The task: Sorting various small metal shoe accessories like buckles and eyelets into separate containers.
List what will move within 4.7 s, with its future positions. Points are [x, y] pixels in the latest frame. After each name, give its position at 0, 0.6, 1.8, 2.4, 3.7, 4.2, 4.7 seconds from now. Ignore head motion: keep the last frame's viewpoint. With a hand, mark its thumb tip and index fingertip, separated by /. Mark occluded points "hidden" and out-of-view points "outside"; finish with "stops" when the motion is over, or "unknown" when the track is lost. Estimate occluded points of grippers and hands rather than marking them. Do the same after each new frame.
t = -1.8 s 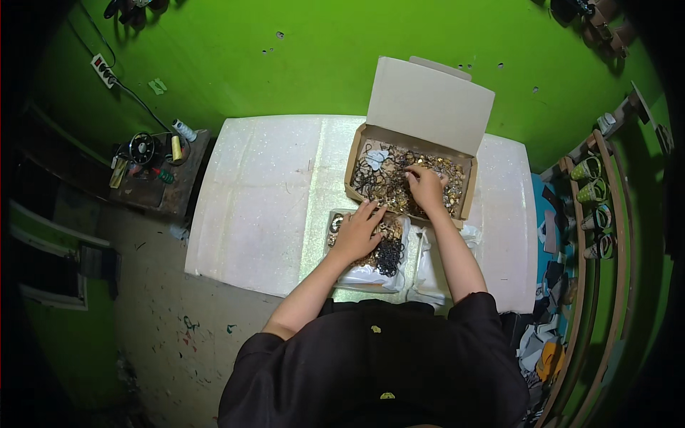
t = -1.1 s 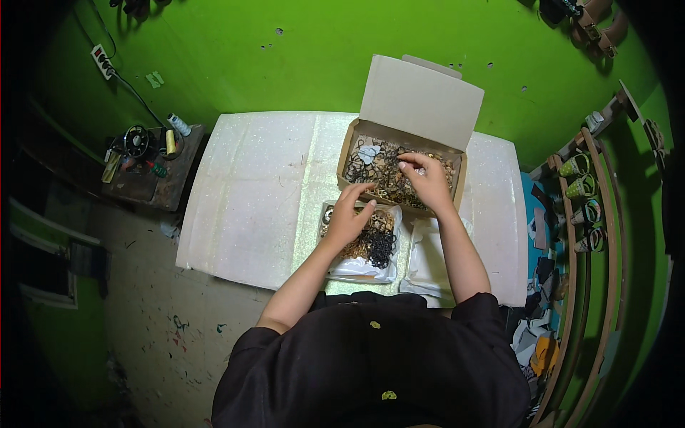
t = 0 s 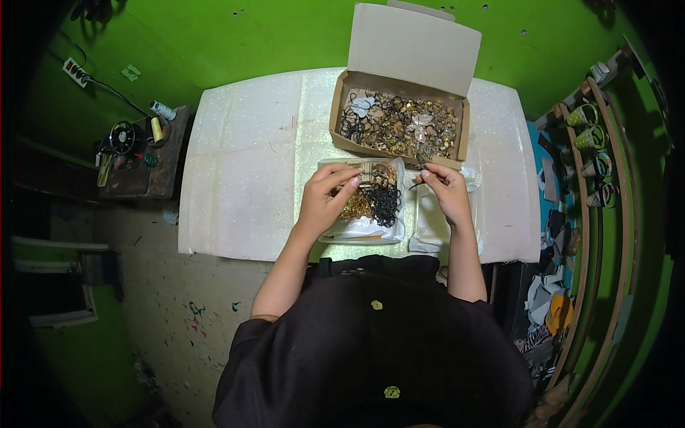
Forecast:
black metal chain-link buckle: [362, 174] [390, 195] hidden hidden hidden hidden hidden
black metal chain-link buckle: [421, 174] [428, 176] [396, 195] [401, 188] [388, 204] hidden hidden
left hand: [355, 183]/[357, 173] [385, 197]/[391, 191] [383, 197]/[387, 195] [368, 187]/[371, 186] [385, 214]/[391, 194] [377, 191]/[377, 164] [366, 188]/[371, 162]
right hand: [423, 174]/[419, 169] [431, 181]/[428, 174] [406, 199]/[401, 198] [433, 190]/[429, 187] [392, 211]/[394, 205] [406, 183]/[408, 174] [357, 137]/[354, 127]

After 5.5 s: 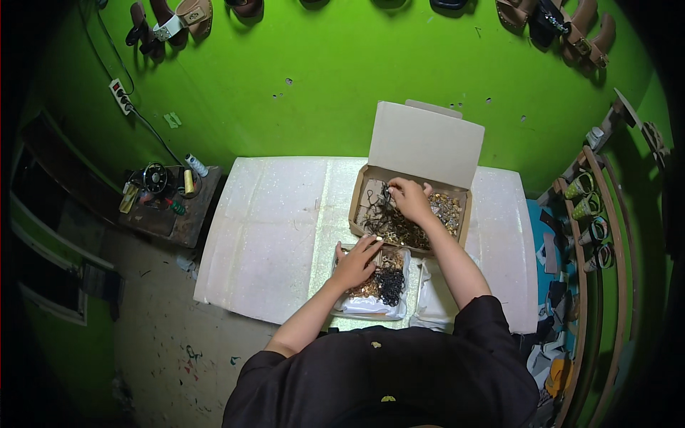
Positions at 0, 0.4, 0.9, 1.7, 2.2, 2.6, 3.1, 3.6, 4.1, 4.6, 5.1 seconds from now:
black metal chain-link buckle: [386, 193] [398, 168] [407, 189] [396, 246] [421, 253] [417, 264] [402, 281] [395, 291] hidden hidden hidden
black metal chain-link buckle: [384, 199] [394, 181] [401, 197] [387, 247] [369, 250] [362, 258] [368, 263] [377, 265] [390, 279] [382, 270] [389, 271]
left hand: [374, 265]/[381, 243] [375, 238]/[372, 216] [395, 211]/[377, 179] [384, 253]/[384, 244] [368, 257]/[370, 249] [358, 264]/[359, 256] [365, 268]/[366, 260] [374, 270]/[375, 263] [390, 277]/[390, 269] [370, 260]/[371, 258] [377, 263]/[379, 259]
right hand: [391, 191]/[390, 187] [405, 168]/[403, 164] [412, 184]/[410, 180] [403, 250]/[398, 243] [421, 245]/[420, 236] [425, 259]/[423, 252] [411, 283]/[406, 276] [404, 297]/[402, 293] [381, 295]/[385, 283] [400, 288]/[400, 286] [405, 289]/[405, 282]

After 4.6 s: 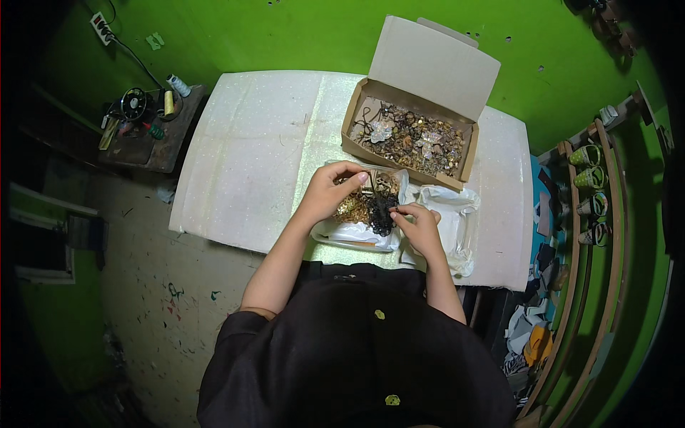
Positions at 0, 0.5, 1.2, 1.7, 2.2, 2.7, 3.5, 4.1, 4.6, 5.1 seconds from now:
black metal chain-link buckle: [377, 193] [383, 195] [389, 205] hidden hidden hidden hidden hidden hidden hidden
black metal chain-link buckle: hidden hidden hidden hidden hidden hidden hidden [371, 132] [380, 111] [373, 131]
left hand: [365, 178]/[365, 176] [373, 182]/[374, 179] [385, 209]/[389, 200] [383, 218]/[391, 197] [376, 183]/[373, 155] [370, 181]/[369, 157] [364, 154]/[358, 130] [364, 156]/[350, 134] [357, 160]/[346, 133] [370, 156]/[364, 131]
right hand: [394, 217]/[394, 215] [399, 218]/[399, 211] [401, 219]/[407, 198] [400, 218]/[405, 199] [400, 210]/[403, 192] [391, 142]/[391, 129] [385, 134]/[393, 113] [375, 136]/[374, 133] [387, 113]/[385, 109] [387, 134]/[383, 127]

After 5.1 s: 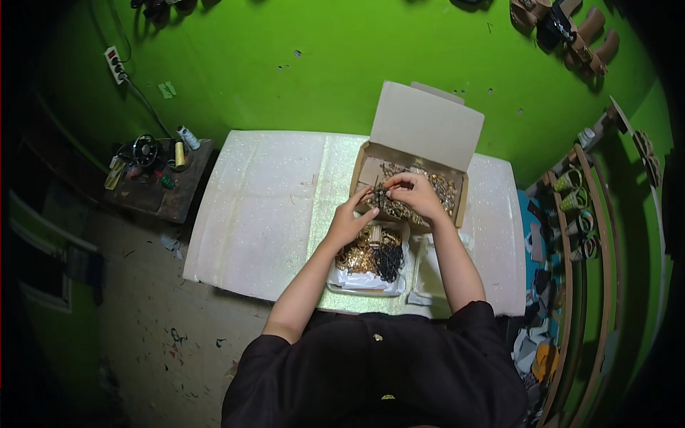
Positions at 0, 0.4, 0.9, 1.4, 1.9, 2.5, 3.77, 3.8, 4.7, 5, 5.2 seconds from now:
black metal chain-link buckle: [379, 192] [393, 206] [402, 174] [398, 176] [378, 235] [393, 256] [389, 250] [388, 251] hidden hidden hidden
left hand: [377, 213]/[369, 190] [389, 216]/[387, 211] [390, 181]/[386, 178] [386, 181]/[382, 179] [366, 232]/[364, 229] [377, 261]/[377, 255] [383, 251]/[393, 239] [381, 250]/[391, 238] [364, 231]/[369, 212] [356, 222]/[364, 202] [350, 227]/[363, 208]
right hand: [391, 194]/[387, 187] [401, 202]/[399, 196] [414, 178]/[414, 172] [409, 181]/[407, 176] [392, 241]/[390, 232] [407, 256]/[407, 244] [389, 258]/[393, 253] [391, 256]/[395, 253] [395, 244]/[399, 236] [383, 210]/[381, 208] [380, 195]/[379, 193]

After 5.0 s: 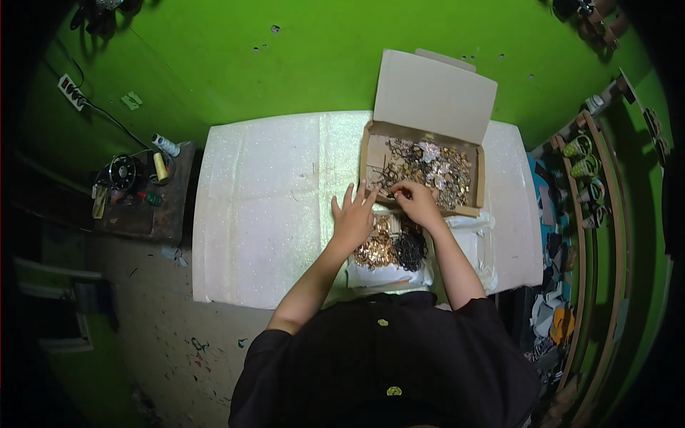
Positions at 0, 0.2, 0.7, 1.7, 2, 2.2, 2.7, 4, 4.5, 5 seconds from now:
dark metal ornamental buckle: hidden [385, 176] [383, 179] [408, 141] [414, 153] [414, 154] [426, 156] [408, 204] [405, 212] [400, 212]
left hand: [369, 213]/[375, 189] [363, 219]/[374, 196] [365, 220]/[374, 196] [365, 220]/[374, 194] [365, 219]/[375, 193] [367, 216]/[374, 188] [369, 215]/[374, 188] [397, 217]/[393, 206] [398, 223]/[393, 212] [393, 222]/[388, 210]
right hand: [397, 196]/[394, 193] [390, 177]/[388, 174] [389, 186]/[386, 182] [412, 137]/[414, 131] [413, 149]/[414, 143] [418, 149]/[419, 142] [435, 148]/[435, 139] [423, 206]/[424, 197] [439, 203]/[437, 192] [427, 206]/[425, 198]

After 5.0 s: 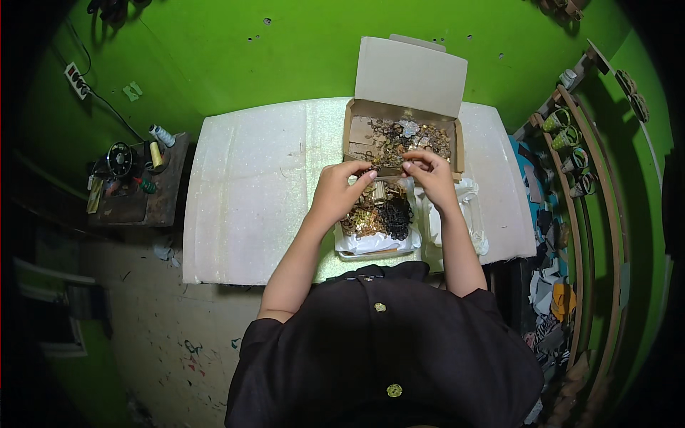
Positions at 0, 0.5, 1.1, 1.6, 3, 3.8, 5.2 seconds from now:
dark metal ornamental buckle: [380, 168] [363, 172] [360, 174] [362, 178] hidden [371, 182] [400, 207]
left hand: [374, 176]/[369, 168] [362, 178]/[356, 171] [358, 183]/[354, 179] [360, 187]/[356, 182] unknown
right hand: [406, 165]/[404, 159] [393, 201]/[390, 194] [396, 191]/[395, 187] [393, 188]/[392, 181] [390, 184]/[385, 177] [405, 213]/[411, 211] [408, 231]/[410, 226]

